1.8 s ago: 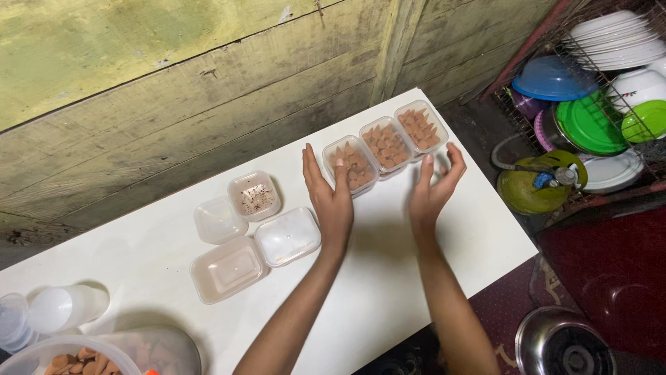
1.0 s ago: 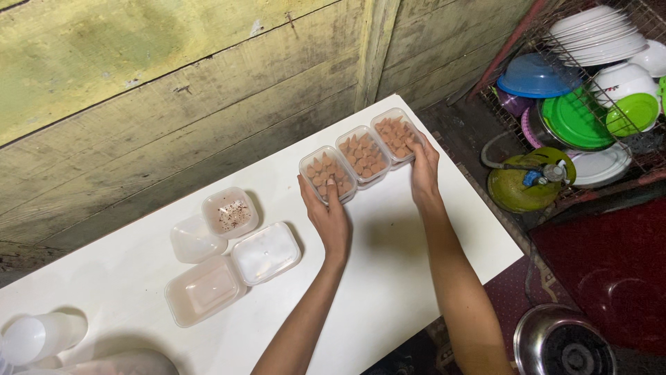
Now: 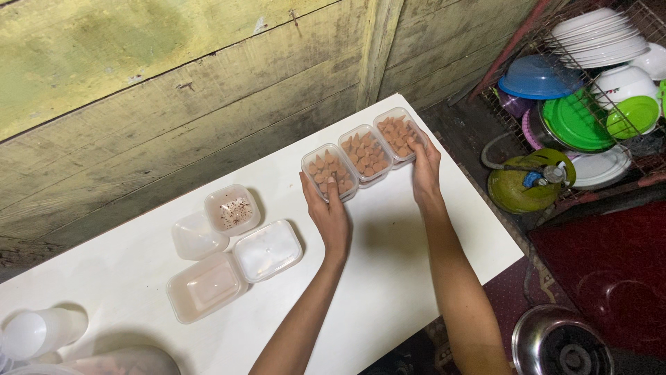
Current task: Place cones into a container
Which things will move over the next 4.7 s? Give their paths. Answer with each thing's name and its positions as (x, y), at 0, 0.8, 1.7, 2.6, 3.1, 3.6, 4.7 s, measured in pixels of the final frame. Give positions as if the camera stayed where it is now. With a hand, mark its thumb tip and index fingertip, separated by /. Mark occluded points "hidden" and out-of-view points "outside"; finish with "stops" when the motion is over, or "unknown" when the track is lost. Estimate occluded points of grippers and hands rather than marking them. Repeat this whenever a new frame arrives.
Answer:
clear rectangular plastic container: (206, 286) (206, 286) (206, 286) (206, 286) (189, 306) outside (274, 338)
left hand: (328, 180)/(303, 170) (321, 203)/(283, 180) (210, 313)/(156, 300) (210, 311)/(166, 290) (213, 340)/(149, 308) outside outside/(222, 361)
right hand: (410, 136)/(410, 120) (434, 145)/(448, 122) (219, 319)/(205, 262) (220, 317)/(202, 258) (210, 335)/(181, 275) outside/(222, 370) (310, 307)/(285, 303)

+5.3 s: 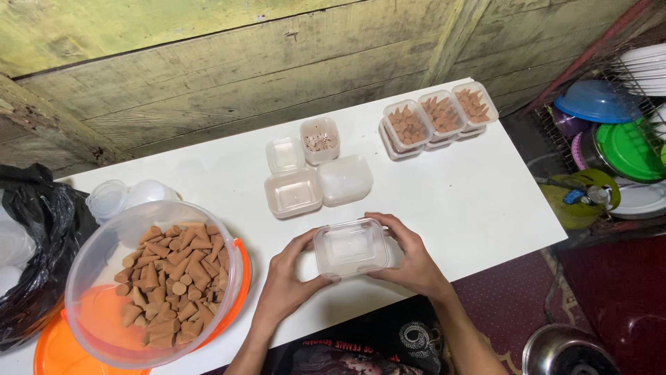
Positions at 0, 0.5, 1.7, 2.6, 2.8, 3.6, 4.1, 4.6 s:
left hand: (339, 278)/(322, 228) (336, 274)/(323, 223) (146, 362)/(132, 338) (109, 312)/(117, 292) (126, 298)/(123, 332) (170, 330)/(167, 327) (173, 336)/(177, 324) (183, 328)/(188, 307)
right hand: (363, 271)/(366, 216) (357, 275)/(362, 225) (229, 248)/(213, 236) (231, 238)/(242, 247) (233, 248)/(241, 252) (199, 253)/(204, 249) (187, 249)/(192, 246) (189, 248)/(195, 246)

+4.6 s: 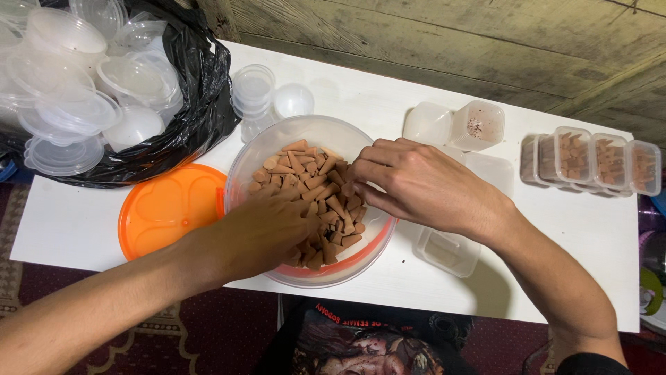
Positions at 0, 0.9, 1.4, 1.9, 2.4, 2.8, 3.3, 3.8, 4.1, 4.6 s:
brown incense cone: hidden (374, 192) (443, 206) (524, 237) (506, 250) (459, 239) (443, 227) stops
brown incense cone: hidden hidden (406, 223) (531, 279) hidden hidden hidden hidden hidden hidden
left hand: (293, 251)/(301, 234) (324, 255)/(332, 249) (388, 226)/(399, 209) (495, 286)/(493, 278) (456, 236)/(460, 233) (451, 237)/(456, 226) (423, 234)/(437, 212) (426, 222)/(429, 217) (431, 226)/(436, 218) (427, 224)/(433, 225)
right hand: (361, 187)/(365, 186) (392, 189)/(382, 189) (462, 206)/(456, 197) (528, 241)/(531, 232) (499, 254)/(498, 248) (456, 242)/(454, 239) (449, 236)/(446, 236) (447, 235)/(443, 231) (448, 234)/(446, 232) (450, 229)/(446, 225)

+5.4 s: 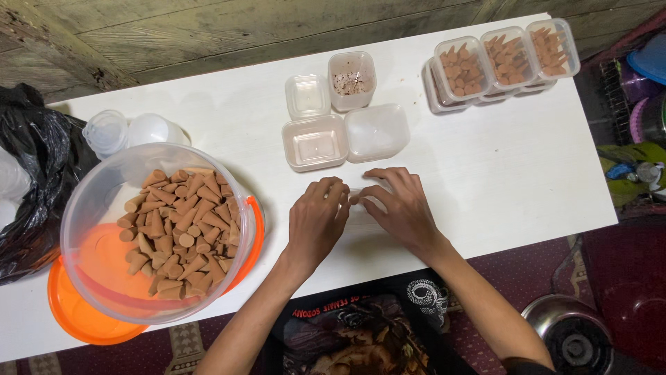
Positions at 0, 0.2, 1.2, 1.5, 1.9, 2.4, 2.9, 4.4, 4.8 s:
left hand: (344, 205)/(345, 196) (344, 200)/(346, 188) (343, 200)/(349, 183) (342, 201)/(349, 183) (338, 220)/(349, 191) (187, 328)/(179, 332) (91, 283)/(89, 279) (218, 262)/(227, 242) (209, 251)/(222, 253)
right hand: (363, 200)/(362, 195) (363, 199)/(368, 195) (355, 203)/(359, 198) (355, 206)/(360, 199) (363, 205)/(368, 199) (325, 196)/(321, 182) (194, 221)/(194, 215) (205, 208)/(193, 206) (193, 210)/(192, 198)

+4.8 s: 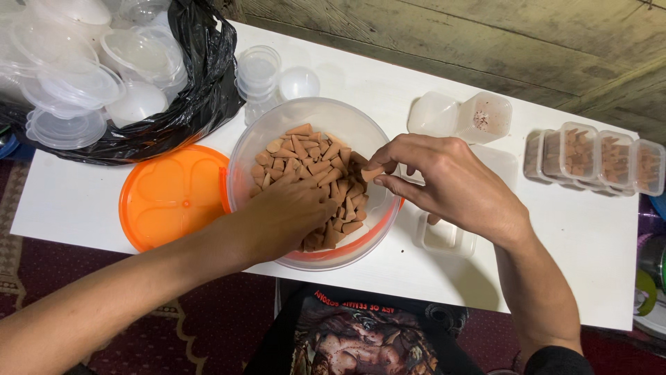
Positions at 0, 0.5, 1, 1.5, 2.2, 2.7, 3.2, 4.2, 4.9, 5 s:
brown incense cone: (371, 173) (378, 169) (378, 184) (384, 194) hidden hidden hidden hidden hidden hidden
brown incense cone: hidden hidden hidden hidden (311, 194) (263, 165) (254, 162) (255, 160) (260, 159) (260, 159)
left hand: (308, 216)/(318, 223) (306, 216)/(326, 210) (321, 202)/(336, 191) (310, 204)/(324, 205) (308, 183)/(311, 185) (263, 162)/(254, 166) (256, 163)/(239, 166) (252, 157)/(239, 149) (265, 170)/(258, 144) (267, 174)/(257, 144)
right hand: (375, 181)/(373, 169) (387, 178)/(378, 167) (381, 193)/(375, 182) (385, 198)/(380, 191) (372, 178)/(371, 183) (367, 155)/(346, 154) (314, 141)/(309, 140) (293, 155)/(310, 141) (301, 131)/(308, 155) (303, 131)/(309, 154)

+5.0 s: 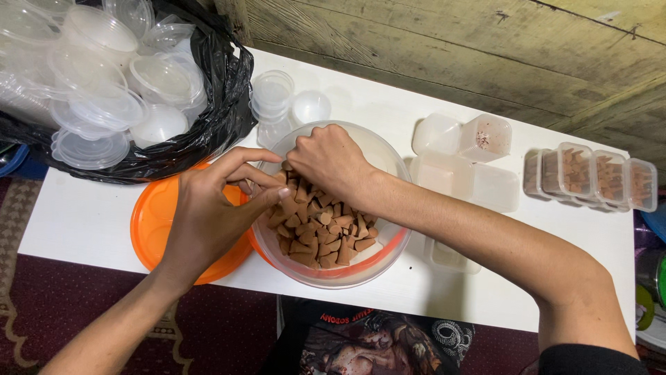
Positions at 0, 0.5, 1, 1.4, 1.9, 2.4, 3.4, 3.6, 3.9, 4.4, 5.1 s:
brown incense cone: hidden hidden hidden hidden (459, 205) (571, 246) hidden hidden hidden hidden hidden
brown incense cone: (281, 180) (284, 183) (283, 188) (296, 197) (368, 209) (506, 271) (458, 238) (453, 234) (446, 233) hidden hidden
brown incense cone: hidden hidden hidden (356, 188) (424, 213) (520, 245) (457, 240) (455, 236) stops
left hand: (287, 194)/(279, 166) (289, 197)/(282, 172) (282, 198)/(280, 184) (292, 205)/(289, 191) (363, 216)/(365, 204) (505, 273)/(504, 272) (458, 243)/(464, 234) (450, 243)/(461, 228) (447, 245)/(453, 230) (448, 235)/(448, 233) (451, 236)/(460, 227)
right hand: (313, 151)/(319, 173) (318, 150)/(321, 167) (316, 149)/(327, 153) (369, 197)/(374, 189) (431, 219)/(409, 202) (534, 247)/(521, 240) (463, 245)/(464, 242) (462, 240)/(463, 238) (463, 238)/(464, 236) (465, 238)/(462, 237) (464, 240)/(461, 232)

